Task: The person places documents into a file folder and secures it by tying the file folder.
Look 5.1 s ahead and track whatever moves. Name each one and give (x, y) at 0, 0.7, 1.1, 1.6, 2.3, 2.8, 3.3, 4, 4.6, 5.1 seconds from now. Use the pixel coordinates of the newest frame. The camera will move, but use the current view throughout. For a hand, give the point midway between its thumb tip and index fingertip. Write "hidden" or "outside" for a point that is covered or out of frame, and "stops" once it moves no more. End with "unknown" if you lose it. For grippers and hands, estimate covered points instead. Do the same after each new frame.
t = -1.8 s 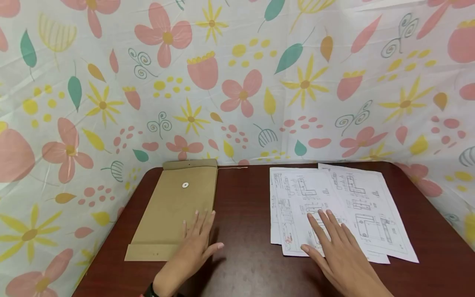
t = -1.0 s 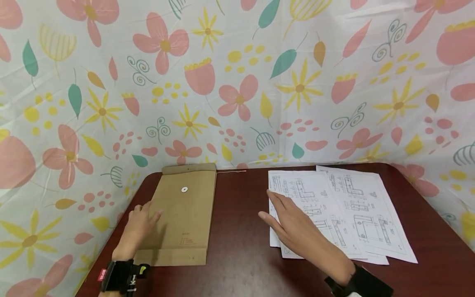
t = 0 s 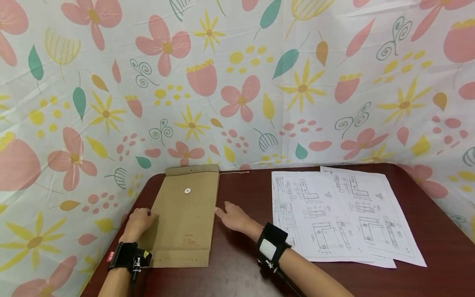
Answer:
brown paper file folder with string tie: (181, 215) (185, 220) (190, 219) (200, 216) (204, 196) (206, 191) (204, 188) (210, 197) (206, 201) (199, 205)
left hand: (160, 219) (160, 211) (170, 196) (180, 184) (251, 202) (250, 201) (235, 198) (236, 201) (220, 197) (222, 200)
right hand: (228, 205) (225, 214) (228, 233) (224, 235) (216, 236) (218, 242) unknown

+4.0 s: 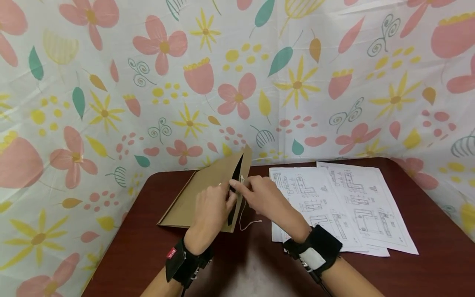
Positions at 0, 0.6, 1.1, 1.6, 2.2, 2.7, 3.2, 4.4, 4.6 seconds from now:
brown paper file folder with string tie: (209, 192) (205, 197) (198, 201) (199, 218) (196, 220) stops
white technical drawing sheet: (316, 207) (316, 207) (316, 207) (316, 207) (316, 207) (314, 207) (316, 204) (289, 198) (286, 199)
left hand: (234, 196) (218, 192) (221, 195) (244, 216) (286, 205) (287, 194) (283, 191) (233, 168) (226, 169)
right hand: (249, 192) (264, 201) (266, 210) (277, 215) (352, 191) (349, 202) (348, 190) (312, 175) (306, 178)

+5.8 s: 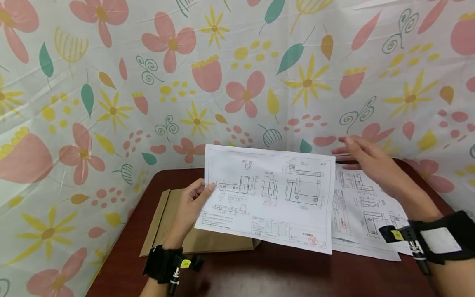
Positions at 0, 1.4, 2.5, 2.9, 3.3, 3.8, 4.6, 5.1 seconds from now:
brown paper file folder with string tie: (203, 220) (203, 220) (200, 215) (200, 214) (199, 214) (200, 213) stops
white technical drawing sheet: hidden (307, 188) (303, 207) (300, 201) (298, 202) (287, 206) (259, 204) (254, 205)

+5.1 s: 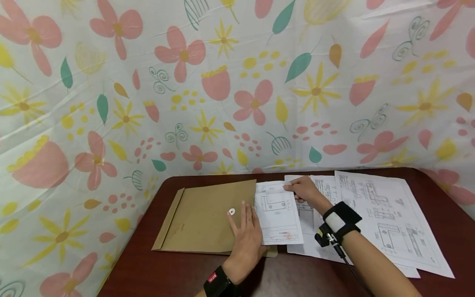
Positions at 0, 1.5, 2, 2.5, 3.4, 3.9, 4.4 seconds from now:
left hand: (269, 229) (271, 229) (271, 229) (271, 228) (339, 229) (353, 230) (357, 234)
right hand: (291, 188) (271, 190) (263, 200) (262, 207) (402, 190) (423, 226) (415, 238)

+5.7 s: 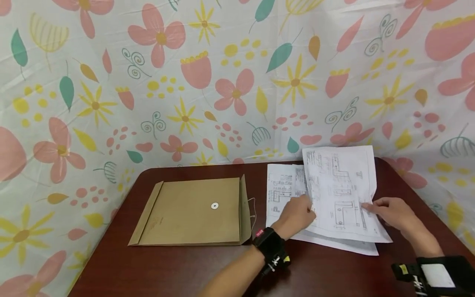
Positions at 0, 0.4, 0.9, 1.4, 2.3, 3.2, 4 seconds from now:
white technical drawing sheet: (344, 194) (324, 180) (293, 171) (278, 164) (278, 185) (257, 179) (285, 186)
left hand: (316, 214) (300, 207) (274, 204) (260, 208) (225, 193) (216, 190) (227, 197)
right hand: (377, 206) (357, 193) (327, 178) (315, 164) (311, 163) (337, 139) (338, 156)

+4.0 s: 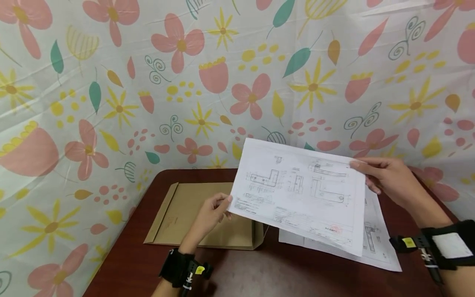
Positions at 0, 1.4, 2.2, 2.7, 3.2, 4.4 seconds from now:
white technical drawing sheet: (300, 192) (327, 193) (310, 206) (308, 209) (298, 214) (280, 211)
left hand: (240, 201) (265, 220) (263, 231) (261, 220) unknown
right hand: (358, 163) (389, 181) (361, 193) (357, 195) (346, 195) (322, 185)

